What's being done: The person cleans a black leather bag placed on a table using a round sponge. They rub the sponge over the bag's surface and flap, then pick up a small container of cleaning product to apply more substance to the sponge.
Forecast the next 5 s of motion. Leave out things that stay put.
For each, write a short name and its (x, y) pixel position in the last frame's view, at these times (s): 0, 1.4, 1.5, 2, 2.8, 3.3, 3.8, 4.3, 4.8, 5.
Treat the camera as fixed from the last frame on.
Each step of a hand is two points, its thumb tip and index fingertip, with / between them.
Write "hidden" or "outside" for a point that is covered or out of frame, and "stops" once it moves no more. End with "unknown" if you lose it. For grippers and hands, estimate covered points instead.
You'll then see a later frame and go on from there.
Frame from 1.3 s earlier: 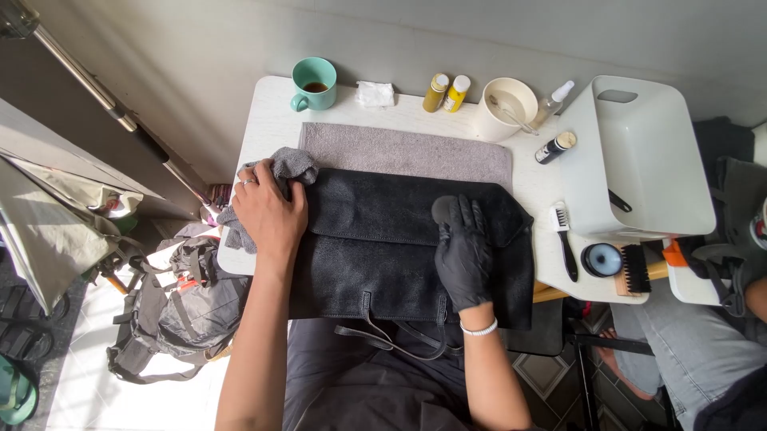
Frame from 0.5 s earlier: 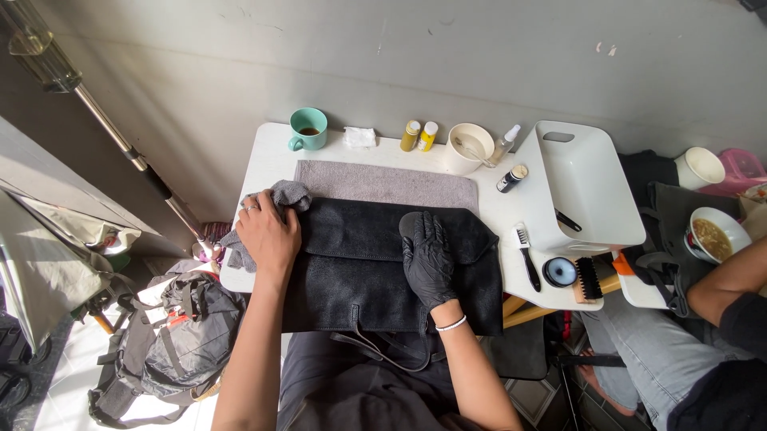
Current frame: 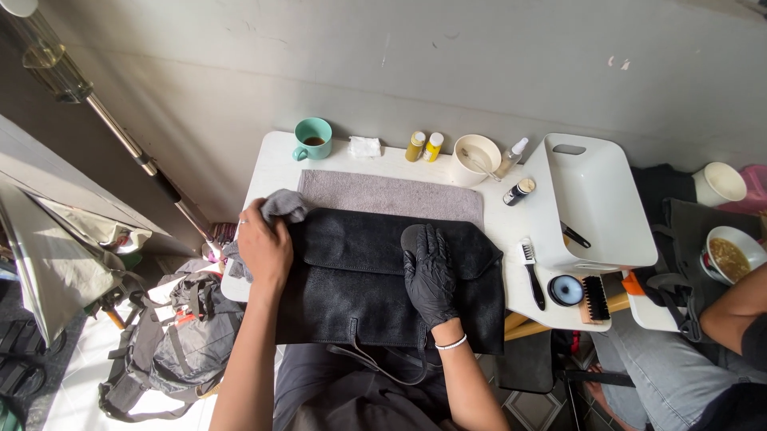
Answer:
round dark sponge: (415, 238) (438, 254) (465, 252) (412, 221) (447, 253) (413, 223) (353, 244) (395, 253) (340, 223) (332, 234)
left hand: (275, 221)/(263, 202) (341, 245)/(338, 217) (330, 255)/(319, 226) (326, 257)/(310, 228) (326, 258)/(312, 230) (326, 257)/(311, 229) (327, 257)/(310, 229) (328, 256)/(297, 222) (327, 254)/(293, 220) (320, 258)/(294, 220)
right hand: (406, 255)/(419, 232) (439, 278)/(434, 245) (462, 277)/(461, 244) (395, 235)/(403, 209) (448, 263)/(461, 234) (391, 230)/(418, 204) (343, 258)/(350, 224) (383, 267)/(396, 233) (331, 238)/(339, 204) (325, 249)/(326, 217)

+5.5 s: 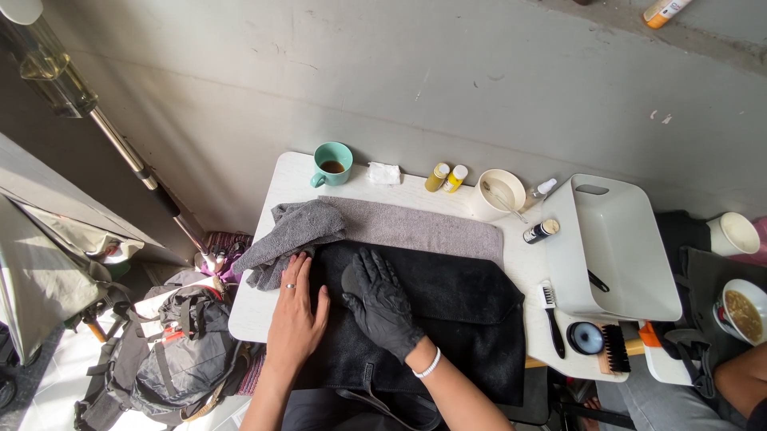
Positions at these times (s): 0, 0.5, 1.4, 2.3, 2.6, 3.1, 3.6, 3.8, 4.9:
round dark sponge: (355, 279) (325, 258) (343, 350) (368, 336) (329, 320) (322, 327) (323, 323) (319, 330) (450, 341)
left hand: (325, 288)/(310, 258) (335, 290)/(305, 254) (340, 295)/(313, 261) (342, 294)/(314, 261) (326, 290)/(313, 260) (309, 286)/(307, 258) (302, 286)/(304, 259) (302, 283)/(305, 259) (316, 286)/(310, 263)
right hand: (346, 295)/(354, 257) (317, 280)/(318, 245) (331, 380)/(325, 339) (356, 353)/(361, 311) (307, 348)/(301, 310) (301, 351)/(291, 314) (303, 342)/(296, 304) (302, 355)/(293, 322) (428, 347)/(455, 316)

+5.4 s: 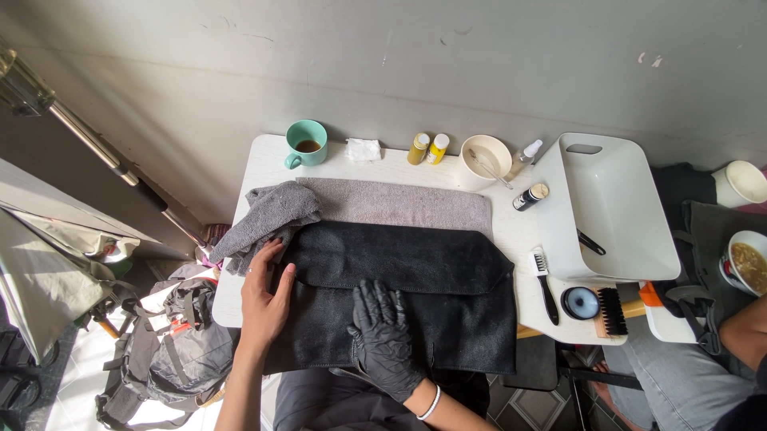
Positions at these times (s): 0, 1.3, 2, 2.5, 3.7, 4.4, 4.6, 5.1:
round dark sponge: (368, 312) (447, 306) (338, 300) (386, 308) (356, 298) (392, 307) (434, 306) (389, 302)
left hand: (290, 267)/(282, 246) (295, 269)/(285, 249) (292, 268)/(283, 249) (294, 269)/(286, 250) (312, 281)/(292, 250) stops
right hand: (349, 327)/(354, 289) (427, 300)/(436, 295) (325, 312)/(313, 280) (368, 323)/(372, 290) (339, 304)/(332, 277) (373, 323)/(375, 291) (413, 308)/(422, 299) (376, 309)/(373, 292)

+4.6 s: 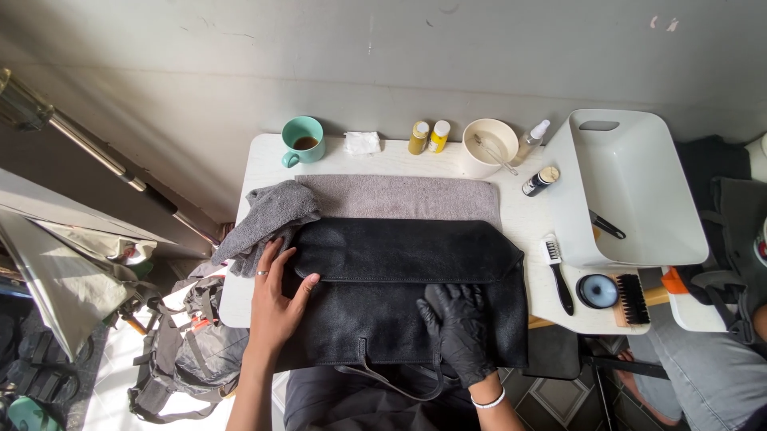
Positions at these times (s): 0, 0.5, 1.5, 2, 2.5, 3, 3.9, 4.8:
round dark sponge: (439, 298) (394, 295) (404, 301) (439, 300) (368, 296) (401, 302) (447, 304) (341, 296)
right hand: (417, 301)/(427, 292) (380, 303)/(378, 285) (386, 318)/(395, 285) (423, 307)/(437, 288) (355, 312)/(360, 280) (389, 318)/(395, 287) (432, 316)/(445, 288) (335, 314)/(331, 279)

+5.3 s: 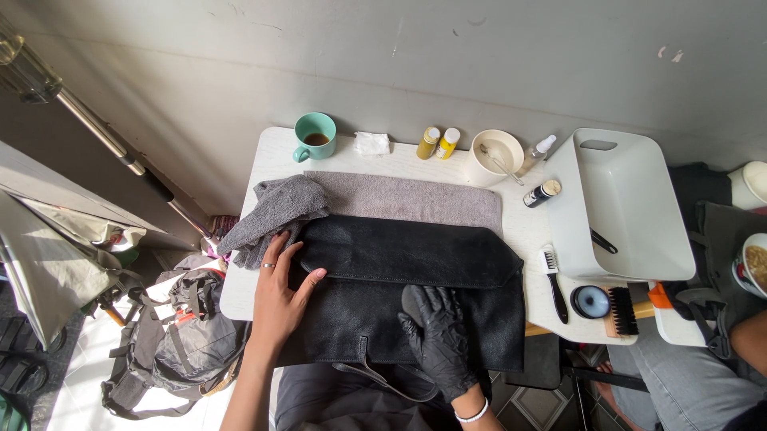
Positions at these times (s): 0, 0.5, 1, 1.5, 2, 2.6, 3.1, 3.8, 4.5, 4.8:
round dark sponge: (416, 302) (384, 294) (361, 303) (386, 313) (360, 290) (364, 296) (378, 313) (357, 290) (357, 291) (362, 296)
right hand: (401, 317)/(412, 286) (366, 301)/(377, 279) (351, 321)/(350, 284) (374, 332)/(381, 296) (342, 300)/(351, 268) (353, 312)/(358, 280) (367, 335)/(373, 294) (341, 299)/(352, 267) (347, 301)/(351, 271) (349, 312)/(355, 276)

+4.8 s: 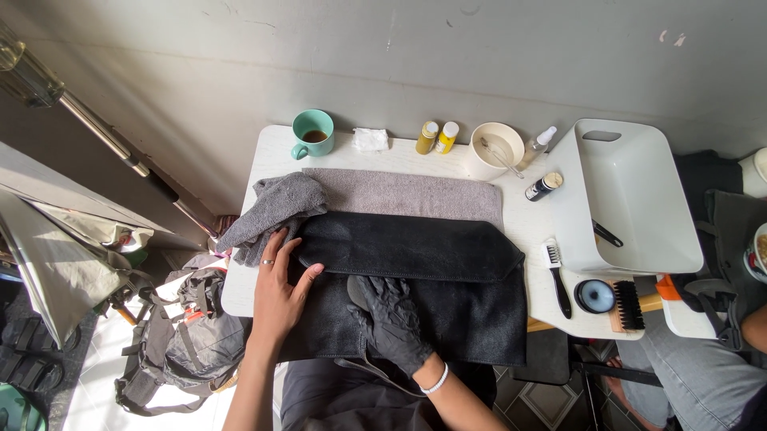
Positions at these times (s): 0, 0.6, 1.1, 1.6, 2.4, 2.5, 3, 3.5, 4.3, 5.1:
round dark sponge: (362, 291) (380, 289) (342, 304) (374, 317) (366, 288) (366, 289) (374, 299) (372, 288) (407, 300) (378, 291)
right hand: (349, 307)/(355, 272) (365, 299)/(381, 277) (333, 319)/(331, 282) (362, 336)/(366, 297) (351, 299)/(358, 266) (351, 300)/(358, 268) (361, 317)/(369, 279) (356, 296)/(371, 272) (396, 315)/(408, 283) (363, 305)/(376, 272)

